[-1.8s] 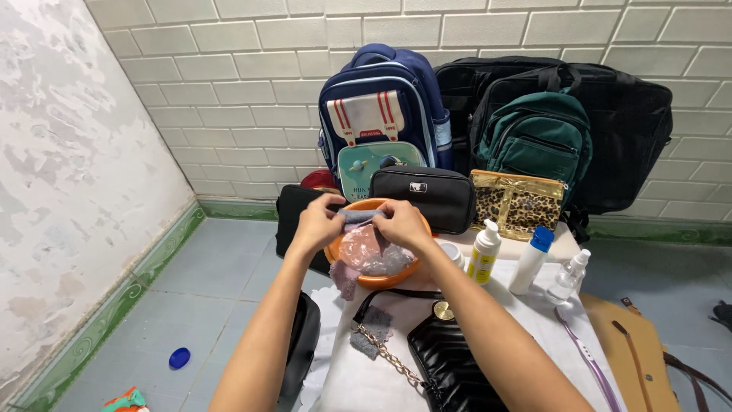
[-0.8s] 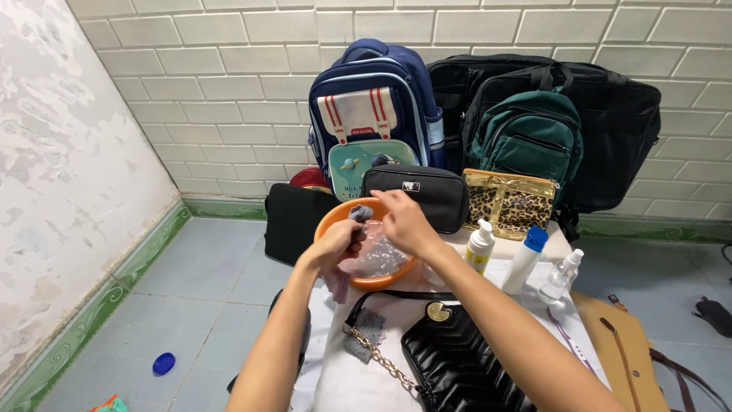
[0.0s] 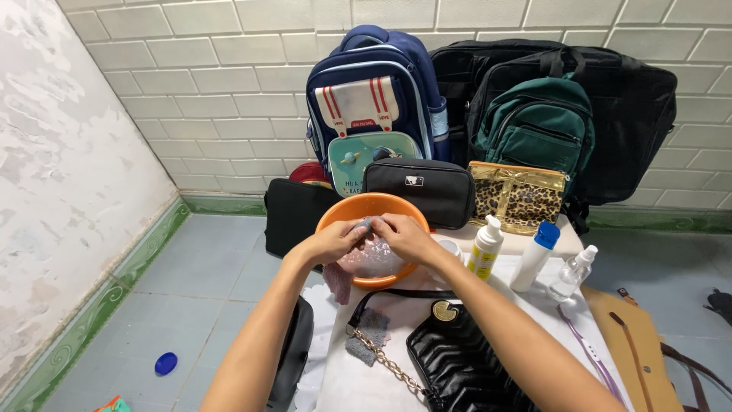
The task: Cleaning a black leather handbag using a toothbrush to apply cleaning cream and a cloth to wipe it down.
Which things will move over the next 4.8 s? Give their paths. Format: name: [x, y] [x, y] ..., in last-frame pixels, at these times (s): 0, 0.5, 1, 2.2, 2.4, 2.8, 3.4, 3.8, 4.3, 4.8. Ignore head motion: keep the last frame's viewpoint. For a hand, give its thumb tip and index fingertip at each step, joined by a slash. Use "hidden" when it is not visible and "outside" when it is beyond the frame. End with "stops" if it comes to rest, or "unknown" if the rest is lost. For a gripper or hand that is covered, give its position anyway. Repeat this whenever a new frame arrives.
grey and pink cleaning cloth: [366, 225] [374, 230] [355, 228] [361, 224] [366, 219] [358, 228] [341, 197] [303, 170] [285, 207] [361, 282]
left hand: [364, 230]/[369, 243] [368, 224]/[364, 226] [359, 222]/[349, 227] [364, 222]/[353, 235] [373, 220]/[372, 241] [359, 222]/[354, 217] [344, 202]/[331, 208] [326, 190]/[335, 198] [318, 207]/[340, 214] [377, 306]/[361, 290]
right hand: [370, 222]/[378, 237] [375, 216]/[376, 231] [363, 234]/[355, 205] [352, 225]/[357, 215] [366, 212]/[374, 216] [367, 245]/[367, 247] [362, 204]/[358, 198] [393, 175]/[394, 184] [428, 175]/[439, 196] [370, 287]/[366, 270]

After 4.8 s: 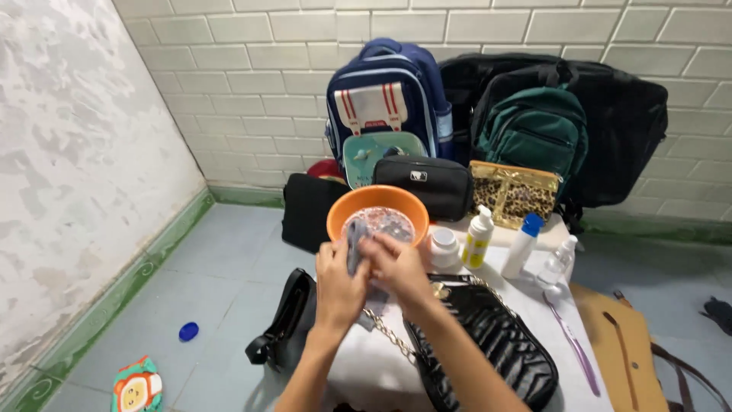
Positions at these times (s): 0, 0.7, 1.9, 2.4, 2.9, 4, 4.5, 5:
grey and pink cleaning cloth: [357, 244] outside hidden outside outside [483, 304] [466, 376] [461, 392]
left hand: [368, 263]/[356, 251] outside unknown
right hand: [363, 246]/[361, 236] outside unknown

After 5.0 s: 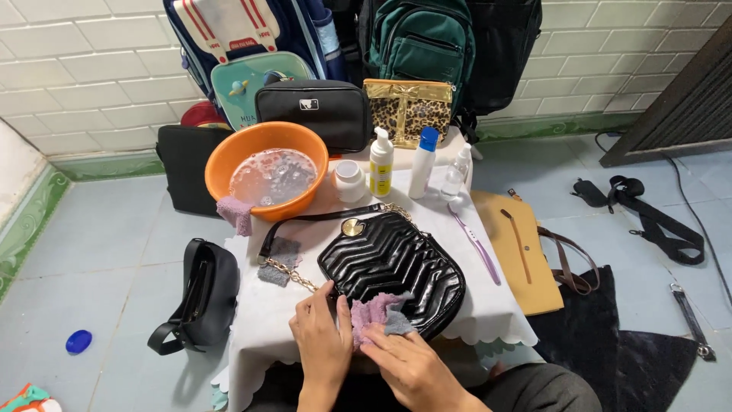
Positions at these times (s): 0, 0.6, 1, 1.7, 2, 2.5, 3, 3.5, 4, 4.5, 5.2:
grey and pink cleaning cloth: [381, 317] [343, 255] [391, 327] [325, 370] [310, 342] [285, 309] [281, 309] [283, 308] stops
clear spray bottle: [455, 175] [455, 175] [455, 175] [455, 175] [455, 175] [458, 169] [497, 245] [423, 253] [471, 285] [494, 281] [442, 261]
left hand: [346, 305]/[331, 284] [345, 310]/[335, 288] [343, 306]/[330, 288] [310, 378]/[287, 327] [282, 360]/[281, 351] [268, 310]/[255, 298] [268, 315]/[252, 297] [270, 314]/[256, 297] [272, 315]/[258, 298] stops
right hand: [380, 367]/[366, 345] [334, 296]/[320, 274] [392, 379]/[373, 362] [346, 393]/[335, 343] [361, 325]/[359, 327] [443, 178]/[462, 156] [485, 229]/[489, 179] [409, 251]/[400, 225] [470, 284]/[464, 228] [474, 295]/[489, 238] [437, 269]/[419, 226]

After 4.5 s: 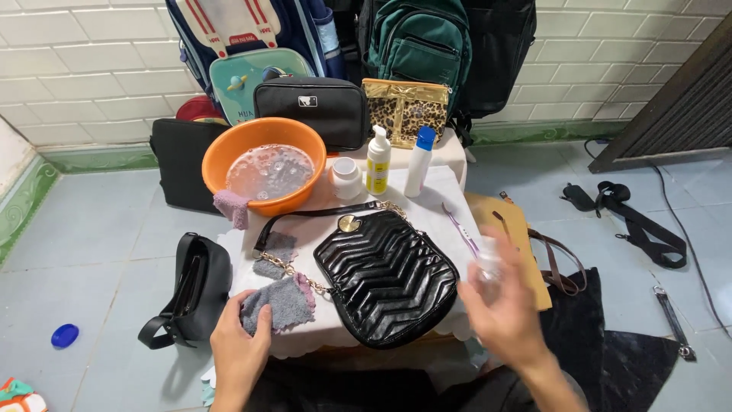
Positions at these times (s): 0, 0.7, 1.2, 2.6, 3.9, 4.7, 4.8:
grey and pink cleaning cloth: [280, 304] [280, 305] [279, 305] [281, 304] [399, 315] [342, 250] [352, 247]
clear spray bottle: [488, 275] [437, 257] [386, 249] [459, 291] [446, 161] stops
left hand: [266, 312]/[253, 295] [267, 313]/[255, 295] [265, 312]/[254, 295] [268, 312]/[256, 294] [379, 309]/[378, 287] [323, 277]/[319, 268] [325, 279]/[318, 269]
right hand: [468, 290]/[484, 234] [432, 264]/[414, 222] [386, 258]/[368, 225] [455, 290]/[442, 265] [428, 279]/[379, 287] [342, 279]/[332, 252] [346, 273]/[339, 246]

